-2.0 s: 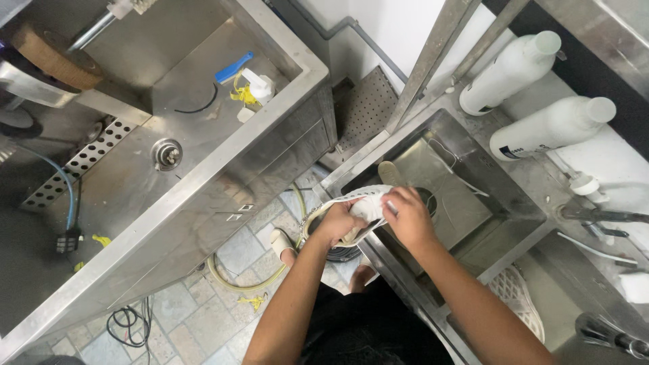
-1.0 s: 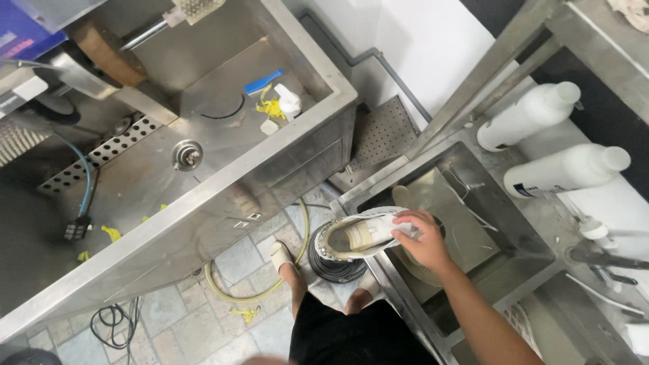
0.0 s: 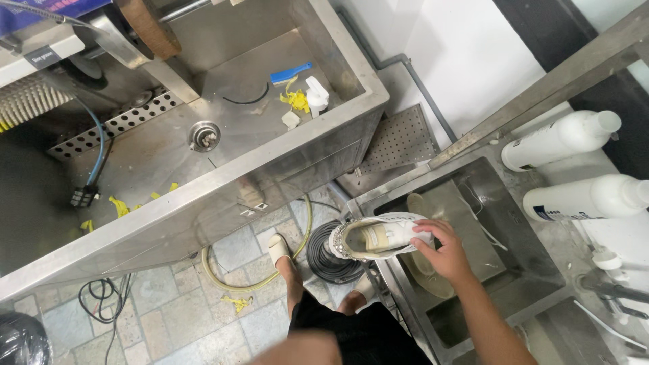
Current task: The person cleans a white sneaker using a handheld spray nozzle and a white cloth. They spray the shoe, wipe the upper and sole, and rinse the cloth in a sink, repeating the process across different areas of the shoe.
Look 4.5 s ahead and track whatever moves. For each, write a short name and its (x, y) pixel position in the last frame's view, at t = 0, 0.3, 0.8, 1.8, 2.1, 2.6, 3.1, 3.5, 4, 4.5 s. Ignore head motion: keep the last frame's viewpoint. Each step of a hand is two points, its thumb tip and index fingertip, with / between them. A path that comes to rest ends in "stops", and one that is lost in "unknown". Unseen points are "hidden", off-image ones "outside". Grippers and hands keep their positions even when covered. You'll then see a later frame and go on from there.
white sneaker with glittery heel: (385, 236) (392, 235) (394, 237) (398, 232) (399, 232) (400, 236) (402, 232) (399, 228) (399, 227) (403, 233)
small white cleaning sponge: (423, 239) (427, 240) (385, 218) (410, 232) (424, 231) (424, 237) (411, 241) (404, 241) (406, 240) (426, 237)
right hand: (414, 242)/(416, 231) (420, 243)/(420, 232) (393, 230)/(393, 219) (416, 238)/(414, 234) (421, 237)/(420, 229) (427, 239)/(427, 227) (419, 247)/(422, 238) (407, 245)/(408, 236) (411, 245)/(412, 237) (427, 242)/(429, 233)

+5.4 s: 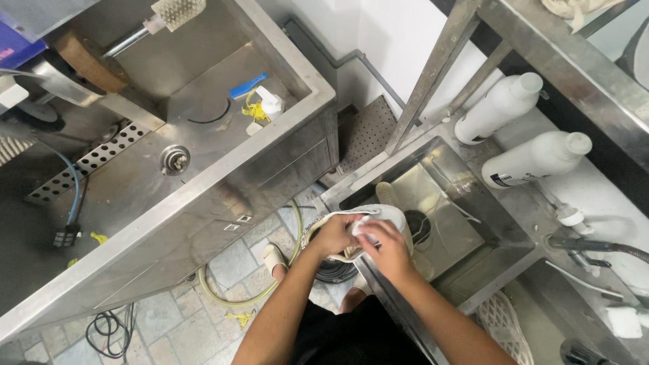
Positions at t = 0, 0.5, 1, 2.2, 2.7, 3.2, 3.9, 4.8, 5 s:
white sneaker with glittery heel: (362, 227) (358, 229) (362, 228) (348, 238) (251, 218) (107, 194) (48, 209) outside outside
small white cleaning sponge: (359, 227) (386, 224) (385, 223) (366, 234) (340, 202) (251, 179) (198, 162) outside outside
left hand: (363, 246)/(368, 220) (348, 241)/(345, 223) (354, 240)/(342, 223) (336, 228)/(327, 233) (235, 219)/(231, 224) (93, 206)/(97, 202) (41, 218)/(43, 213) outside outside
right hand: (365, 235)/(366, 226) (384, 229)/(382, 220) (389, 232)/(384, 222) (365, 242)/(364, 226) (342, 202)/(344, 190) (252, 188)/(253, 169) (194, 169)/(195, 154) outside outside

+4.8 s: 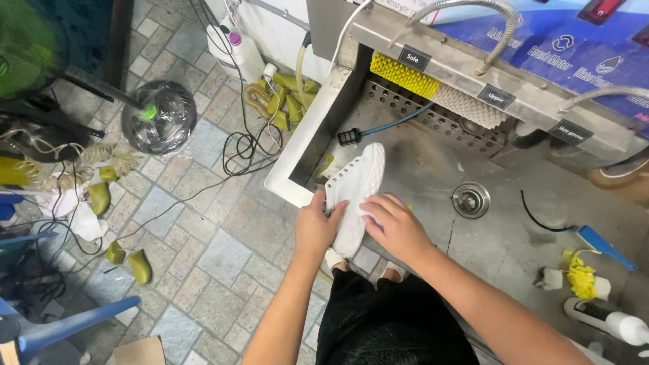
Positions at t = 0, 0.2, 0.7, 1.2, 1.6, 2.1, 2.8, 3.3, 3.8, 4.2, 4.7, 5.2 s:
white sneaker with glittery heel: (354, 197) (354, 197) (354, 193) (351, 194) (354, 196) (353, 196) (360, 195) (358, 197) (357, 201) (362, 202) (357, 202) (367, 201)
small white cleaning sponge: (366, 212) (353, 221) (333, 237) (344, 217) (332, 240) (355, 216) (352, 237) (367, 247) (379, 193) (372, 248) (377, 182) (372, 221)
left hand: (346, 203)/(328, 204) (347, 201)/(326, 200) (345, 198)/(327, 194) (346, 198)/(328, 194) (348, 199)/(330, 196) (348, 201)/(334, 197) (352, 202)/(338, 206) (351, 202)/(339, 208) (354, 217)/(339, 222) (357, 215)/(342, 224) (356, 214)/(345, 216) (361, 217)/(347, 223)
right hand: (364, 220)/(362, 208) (359, 234)/(354, 223) (348, 231)/(344, 225) (355, 225)/(344, 220) (346, 235)/(342, 230) (355, 226)/(355, 217) (353, 240)/(352, 228) (362, 249)/(363, 236) (374, 198)/(385, 184) (369, 243)/(378, 238) (372, 181)/(382, 175) (365, 223)/(371, 217)

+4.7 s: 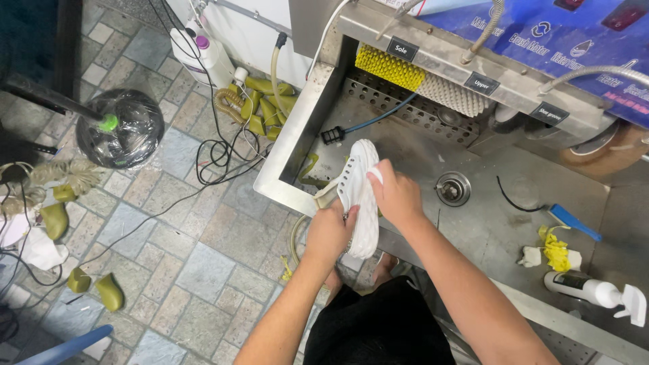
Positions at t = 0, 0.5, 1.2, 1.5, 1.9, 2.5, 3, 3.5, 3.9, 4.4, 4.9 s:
white sneaker with glittery heel: (357, 197) (366, 195) (483, 280) outside outside outside outside outside outside outside outside
small white cleaning sponge: (375, 174) (376, 213) (513, 351) outside outside outside outside outside outside outside outside
left hand: (358, 208)/(346, 212) (363, 211)/(348, 218) (477, 316)/(485, 277) outside outside outside outside outside outside outside outside
right hand: (370, 175)/(380, 168) (370, 216)/(374, 209) (514, 351)/(526, 333) outside outside outside outside outside outside outside outside

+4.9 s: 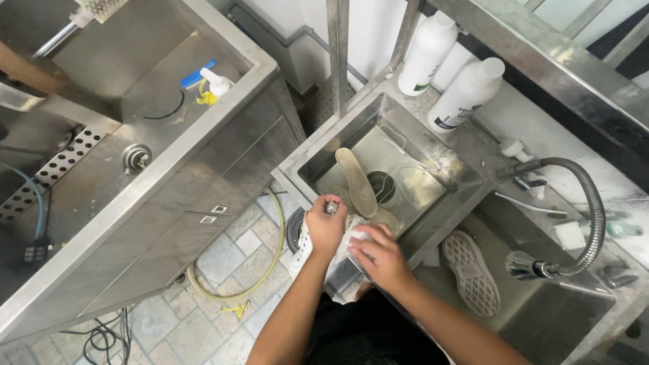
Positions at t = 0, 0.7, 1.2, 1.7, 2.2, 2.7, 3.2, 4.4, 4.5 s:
white sneaker with glittery heel: (333, 245) (335, 221) (327, 220) (324, 221) (327, 218) (328, 218) (329, 219) (335, 218) (335, 221)
small white cleaning sponge: (359, 237) (362, 206) (360, 199) (358, 193) (345, 216) (333, 233) (331, 235) (345, 229) (357, 219)
left hand: (342, 203)/(338, 200) (351, 180)/(338, 170) (322, 261)/(312, 215) (324, 259)/(315, 217) (324, 259)/(316, 217) (326, 257)/(315, 216) (328, 256)/(316, 216) (339, 256)/(325, 237) (341, 255)/(327, 237)
right hand: (355, 246)/(357, 239) (355, 220)/(358, 204) (351, 215)/(352, 201) (348, 214)/(347, 202) (345, 224)/(343, 216) (338, 237)/(337, 232) (335, 238)/(332, 230) (344, 236)/(341, 229) (352, 217)/(349, 212)

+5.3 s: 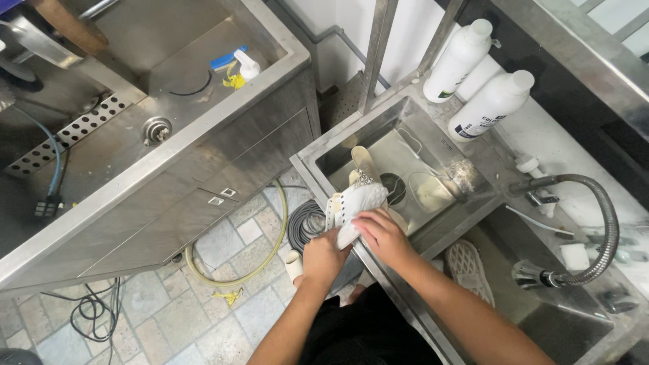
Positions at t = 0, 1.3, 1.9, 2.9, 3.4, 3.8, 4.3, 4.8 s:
white sneaker with glittery heel: (355, 209) (370, 222) (367, 224) (383, 215) (402, 215) (396, 211) (349, 197) (358, 211)
small white cleaning sponge: (358, 223) (383, 225) (387, 219) (408, 204) (429, 218) (421, 219) (455, 303) (452, 264)
left hand: (352, 246)/(342, 228) (372, 243)/(363, 219) (367, 243)/(357, 219) (402, 224)/(374, 198) (421, 225)/(402, 194) (416, 219)/(393, 187) (381, 226)/(394, 200) (399, 239)/(391, 214)
right hand: (360, 225)/(358, 220) (389, 230)/(390, 226) (395, 225)/(393, 219) (408, 207)/(411, 201) (422, 217)/(428, 210) (426, 226)/(431, 220) (450, 274)/(451, 280) (452, 256)/(454, 257)

